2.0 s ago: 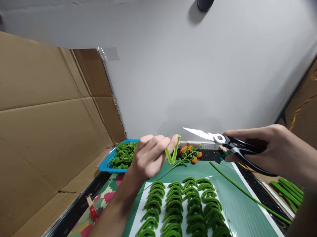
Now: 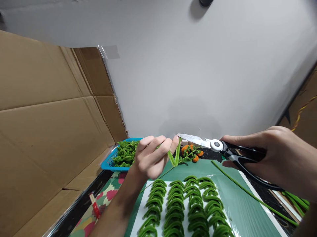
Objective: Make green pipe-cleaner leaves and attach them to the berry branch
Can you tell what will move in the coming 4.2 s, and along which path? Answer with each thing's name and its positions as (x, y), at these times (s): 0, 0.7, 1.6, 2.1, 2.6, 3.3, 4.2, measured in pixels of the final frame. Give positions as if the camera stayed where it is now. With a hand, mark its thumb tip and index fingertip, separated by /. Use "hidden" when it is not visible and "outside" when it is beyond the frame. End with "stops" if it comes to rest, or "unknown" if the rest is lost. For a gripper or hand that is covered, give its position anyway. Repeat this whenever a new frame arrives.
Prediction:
black-and-white scissors: (222, 147) (222, 137) (215, 167) (207, 170) stops
short folded green pipe cleaner: (176, 157) (168, 139) (162, 130) (164, 135) (179, 139) (188, 135) (186, 132)
left hand: (175, 142)/(180, 143) (171, 137)/(176, 136) (166, 130)/(159, 144) (168, 131)/(166, 127) (182, 132)/(180, 133) (187, 132)/(186, 132) (182, 129)/(181, 138)
right hand: (228, 156)/(222, 147) (222, 151)/(219, 139) (228, 171)/(212, 164) (209, 169)/(208, 163) (187, 140)/(185, 142) (193, 135)/(189, 138) (192, 132)/(192, 138)

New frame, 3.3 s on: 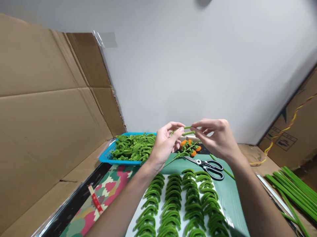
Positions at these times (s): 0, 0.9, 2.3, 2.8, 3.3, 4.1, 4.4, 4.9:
short folded green pipe cleaner: (187, 130) (186, 127) (185, 126) (186, 128) (187, 130) (181, 125) stops
left hand: (187, 127)/(185, 127) (182, 124)/(181, 133) (180, 126)/(180, 121) (184, 132)/(185, 122) (185, 137)/(190, 125) (182, 128)/(182, 123) (182, 127)/(181, 124) (183, 127)/(183, 126)
right hand: (193, 130)/(188, 133) (192, 127)/(191, 132) (192, 127)/(192, 124) (191, 128)/(190, 125) (190, 133)/(187, 130) (183, 129)/(182, 129) (185, 124)/(180, 128) (184, 123)/(180, 132)

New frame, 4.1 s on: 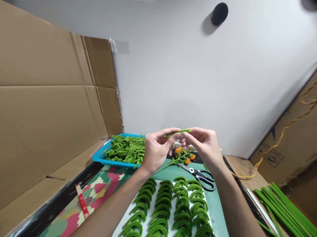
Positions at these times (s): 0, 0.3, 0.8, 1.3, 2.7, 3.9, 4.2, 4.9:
black-and-white scissors: (196, 173) (196, 173) (196, 173) (196, 173) (196, 173) (196, 173) (196, 173) (202, 170)
short folded green pipe cleaner: (180, 132) (180, 132) (181, 134) (182, 136) (187, 132) (178, 132) (175, 133) (175, 136)
left hand: (181, 135)/(181, 131) (180, 134)/(180, 131) (181, 134)/(181, 133) (184, 141)/(182, 133) (182, 137)/(181, 134) (179, 130)/(180, 134) (179, 129)/(176, 134) (177, 129)/(179, 135)
right hand: (181, 136)/(181, 136) (183, 131)/(178, 135) (183, 131)/(178, 138) (188, 128)/(187, 141) (192, 125)/(190, 136) (184, 136)/(185, 147) (203, 171)/(202, 171) (205, 171)/(206, 166)

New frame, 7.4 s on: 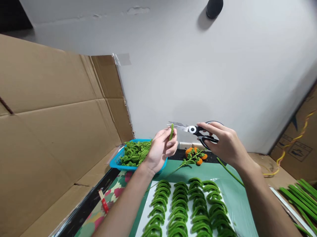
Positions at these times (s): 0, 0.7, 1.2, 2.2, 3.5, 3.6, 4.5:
black-and-white scissors: (197, 131) (196, 131) (196, 132) (192, 133) (192, 135) (192, 135) (209, 128)
short folded green pipe cleaner: (172, 132) (176, 136) (173, 140) (173, 144) hidden hidden (184, 132)
left hand: (176, 127)/(176, 134) (179, 129)/(181, 137) (178, 127)/(178, 132) (180, 129)/(182, 137) (182, 131)/(181, 134) (182, 131)/(181, 137) (188, 133)/(187, 132)
right hand: (208, 137)/(197, 125) (209, 135)/(197, 126) (204, 132)/(197, 126) (200, 136)/(194, 124) (203, 141)/(193, 128) (204, 141)/(194, 129) (221, 130)/(209, 122)

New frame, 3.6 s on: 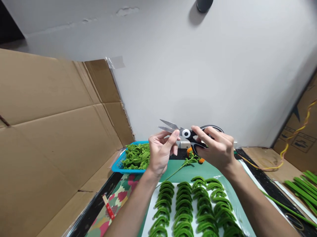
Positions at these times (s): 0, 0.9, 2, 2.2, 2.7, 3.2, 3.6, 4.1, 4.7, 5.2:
black-and-white scissors: (190, 135) (207, 126) (222, 166) (219, 165) (216, 168) stops
short folded green pipe cleaner: hidden (183, 132) (192, 159) (196, 158) (192, 153) (188, 148) (184, 143) (192, 141) (188, 137) (186, 135)
left hand: (180, 131)/(179, 137) (186, 133)/(185, 132) (194, 158)/(196, 161) (198, 156)/(199, 161) (195, 144)/(190, 154) (192, 143)/(189, 153) (193, 141)/(191, 149) (194, 142)/(191, 152) (191, 136)/(190, 146) (192, 134)/(188, 141)
right hand: (204, 139)/(192, 128) (221, 127)/(208, 120) (233, 169)/(218, 158) (221, 167)/(215, 158) (195, 144)/(193, 148) (192, 141)/(193, 146) (194, 137)/(194, 142) (192, 139)/(197, 143) (190, 141)/(190, 142) (192, 139)/(189, 141)

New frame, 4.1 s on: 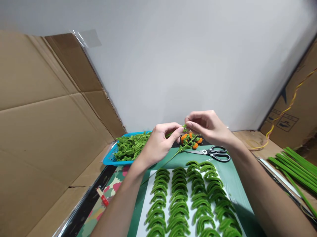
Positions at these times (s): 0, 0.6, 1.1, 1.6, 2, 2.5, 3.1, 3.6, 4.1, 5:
short folded green pipe cleaner: (183, 128) (179, 125) (176, 122) (175, 122) (176, 133) (176, 133) (176, 132) (176, 132) (176, 133) (177, 136)
left hand: (186, 129)/(183, 140) (182, 123)/(182, 133) (183, 120)/(179, 128) (183, 123)/(181, 130) (178, 124)/(176, 132) (169, 139)/(174, 134) (187, 134)/(185, 137) (183, 135)/(179, 141) (184, 135)/(179, 141) (183, 138)/(180, 143)
right hand: (183, 126)/(188, 130) (181, 129)/(182, 129) (183, 126)/(181, 129) (186, 124)/(183, 128) (186, 129)/(184, 135) (194, 135)/(191, 139) (189, 132)/(186, 137) (187, 134)/(185, 138) (186, 134)/(184, 138) (183, 140)/(185, 140)

